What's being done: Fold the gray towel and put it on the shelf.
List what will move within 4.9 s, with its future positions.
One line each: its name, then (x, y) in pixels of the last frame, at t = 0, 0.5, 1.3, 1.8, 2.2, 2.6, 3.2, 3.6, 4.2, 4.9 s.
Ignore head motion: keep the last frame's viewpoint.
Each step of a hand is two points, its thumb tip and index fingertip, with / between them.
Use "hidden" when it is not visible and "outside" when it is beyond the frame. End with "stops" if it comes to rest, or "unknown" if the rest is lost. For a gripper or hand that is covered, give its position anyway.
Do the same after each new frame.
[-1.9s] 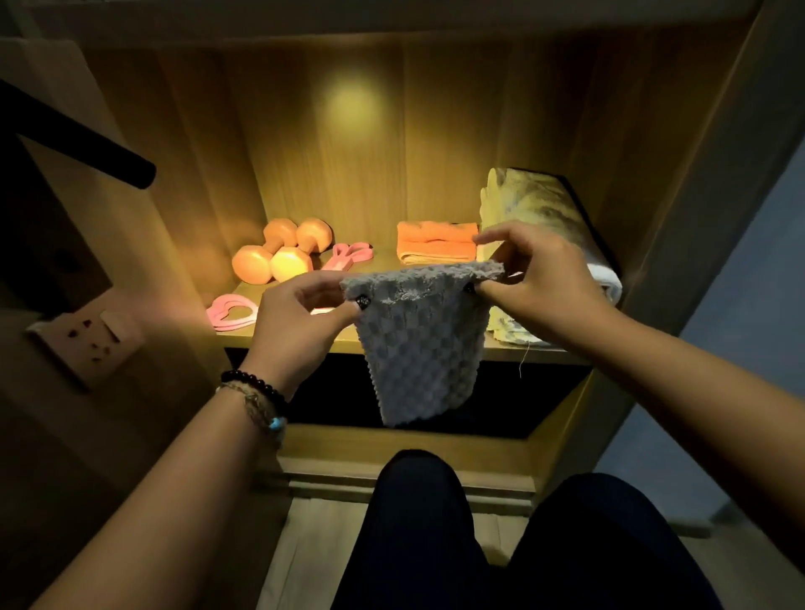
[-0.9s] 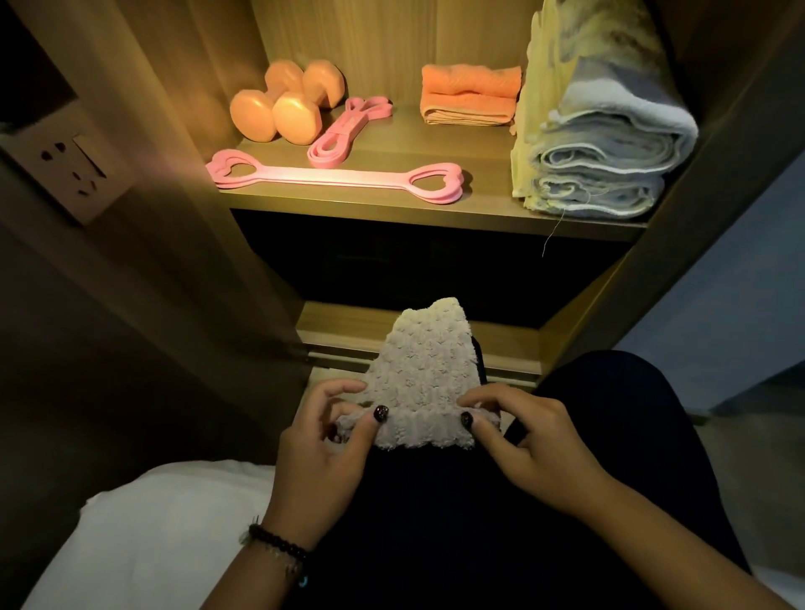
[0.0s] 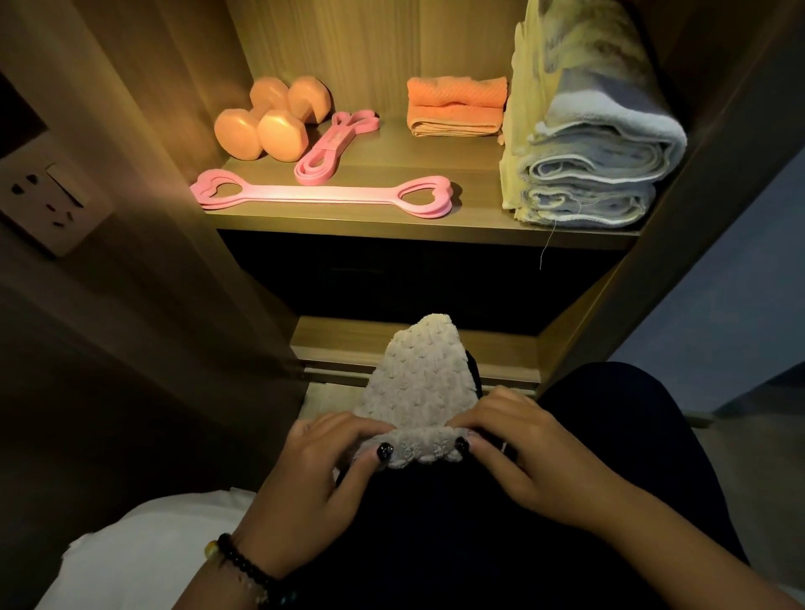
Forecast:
gray textured towel: (419, 396) (416, 394) (417, 401) (419, 396) (419, 392) (424, 410) (431, 399) (415, 361) (405, 336) (440, 153)
left hand: (385, 446)/(401, 435) (384, 432)/(390, 422) (396, 437)/(405, 424) (395, 400)/(386, 402) (398, 445)/(411, 402) (410, 421)/(404, 400) (402, 420)/(420, 405) (384, 377)/(344, 333) (401, 345)/(396, 300) (416, 150)/(415, 142)
right hand: (462, 437)/(442, 431) (442, 413)/(447, 409) (444, 438)/(425, 425) (441, 416)/(439, 401) (440, 461)/(427, 418) (450, 416)/(433, 412) (461, 435)/(441, 400) (442, 380)/(437, 350) (448, 348)/(432, 328) (466, 140)/(473, 138)

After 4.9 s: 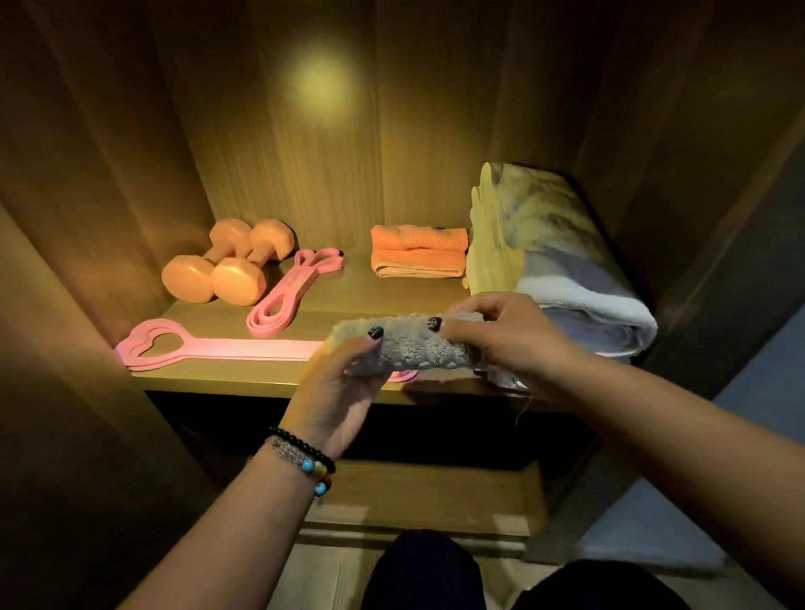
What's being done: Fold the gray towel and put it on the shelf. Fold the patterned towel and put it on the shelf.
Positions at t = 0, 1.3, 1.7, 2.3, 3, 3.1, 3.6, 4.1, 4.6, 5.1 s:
gray textured towel: (405, 345) (420, 281) (420, 286) (421, 280) stops
left hand: (378, 342)/(377, 328) (408, 287)/(406, 250) (405, 281)/(404, 264) (414, 275)/(417, 248) (394, 277)/(400, 244) (387, 265)/(391, 232) (394, 249)/(384, 210) (504, 448)/(495, 351) outside outside
right hand: (433, 330)/(441, 327) (443, 280)/(435, 243) (447, 278)/(441, 277) (439, 278)/(443, 257) (439, 265)/(437, 242) (435, 259)/(436, 238) (525, 244)/(520, 230) (588, 464)/(587, 341) outside outside

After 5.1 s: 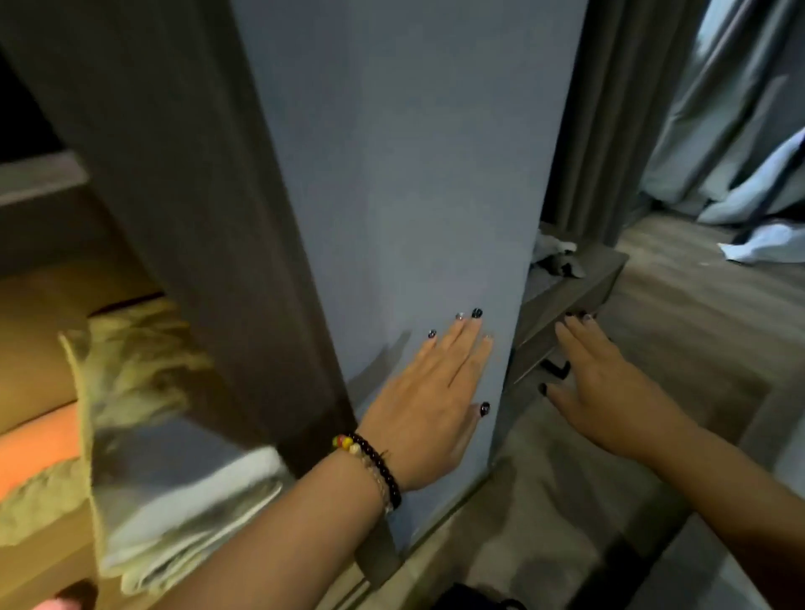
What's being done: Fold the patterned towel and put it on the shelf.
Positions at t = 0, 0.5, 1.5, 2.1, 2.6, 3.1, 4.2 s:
gray textured towel: hidden (528, 235) (528, 235) (528, 235) (515, 241) (518, 245) (548, 101)
left hand: (479, 405)/(486, 331) (647, 247)/(639, 173) (658, 172)/(624, 139) (581, 194)/(550, 173) (522, 247)/(511, 256) (527, 244)/(521, 258) (554, 99)/(535, 93)
right hand: (539, 380)/(563, 315) (681, 248)/(691, 189) (691, 153)/(683, 135) (643, 162)/(638, 143) (589, 192)/(577, 181) (576, 209)/(555, 203) (545, 45)/(549, 52)

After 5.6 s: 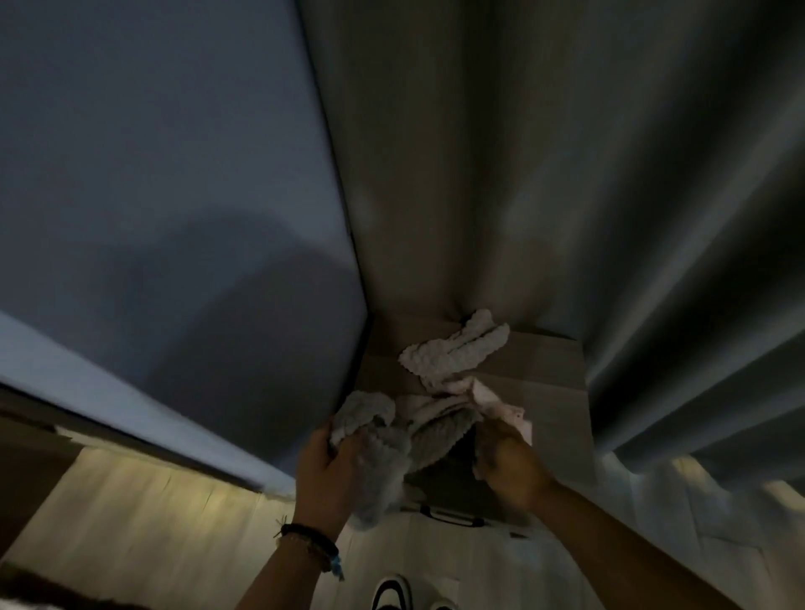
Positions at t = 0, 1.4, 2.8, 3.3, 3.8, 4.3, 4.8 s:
gray textured towel: (372, 455) outside outside outside outside outside outside
gray textured towel: (440, 428) outside outside outside outside outside outside
left hand: (354, 431)/(354, 433) outside outside outside outside outside outside
right hand: (481, 458)/(477, 448) outside outside outside outside outside outside

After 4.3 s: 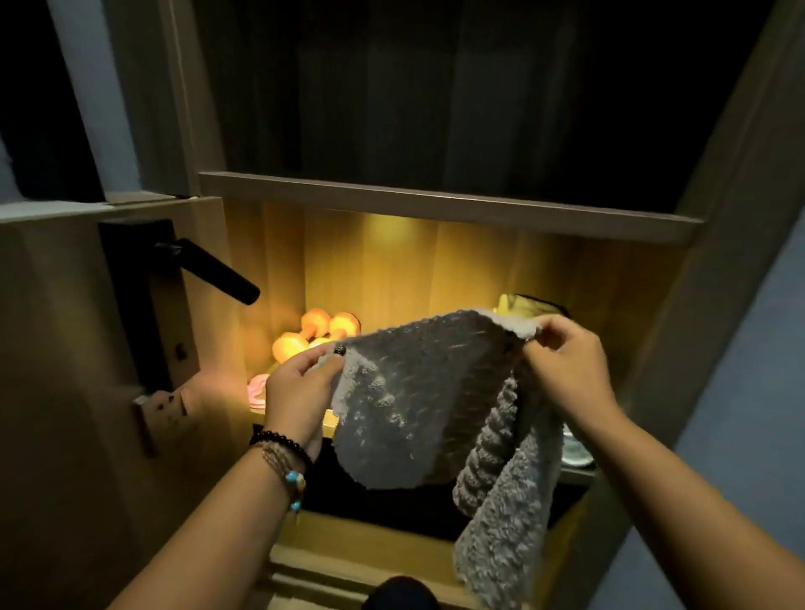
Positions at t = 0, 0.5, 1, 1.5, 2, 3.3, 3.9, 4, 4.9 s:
gray textured towel: (415, 396) (421, 570) (328, 490) (309, 427) (322, 431) (453, 479) (453, 500) (452, 499) (439, 520)
gray textured towel: (509, 497) outside (415, 418) (351, 372) (354, 385) stops
left hand: (344, 358)/(345, 346) (428, 437)/(446, 418) (327, 390)/(339, 400) (305, 354)/(315, 370) (348, 361)/(353, 373) (371, 399)/(376, 398) (430, 405)/(431, 394) (430, 405)/(428, 393) (427, 437)/(436, 404)
right hand: (519, 340)/(515, 341) (476, 376)/(490, 404) (403, 313)/(409, 291) (383, 344)/(383, 349) (368, 348)/(351, 358) (531, 431)/(537, 417) (500, 436)/(484, 429) (486, 431)/(482, 428) (461, 414)/(467, 430)

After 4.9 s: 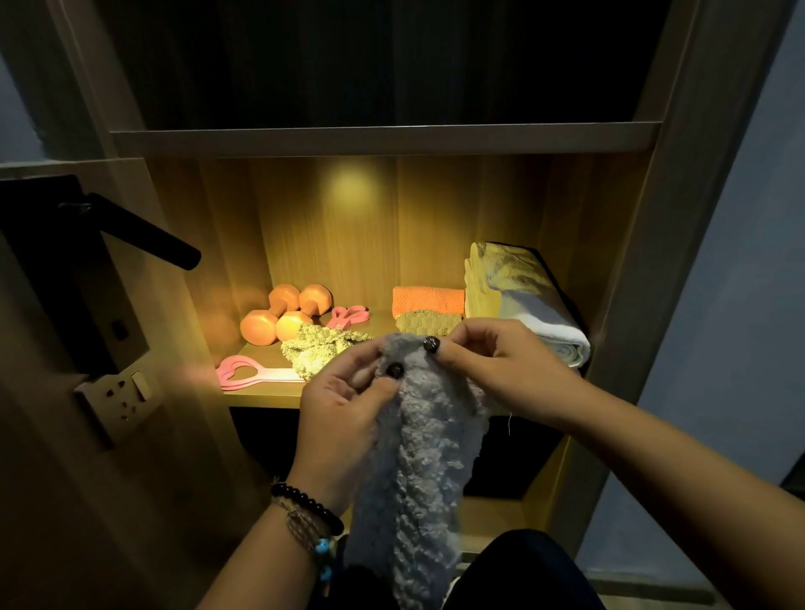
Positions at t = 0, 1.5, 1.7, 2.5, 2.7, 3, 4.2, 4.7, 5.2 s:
gray textured towel: (418, 459) (355, 448) (358, 562) (355, 603) (355, 603) (356, 595) (356, 579) (353, 578) (356, 589)
left hand: (398, 377)/(403, 341) (293, 454)/(295, 427) (304, 580)/(315, 566) outside outside outside outside outside outside
right hand: (429, 345)/(440, 366) (412, 426)/(400, 419) (413, 554)/(405, 551) outside outside outside outside outside (382, 609)/outside

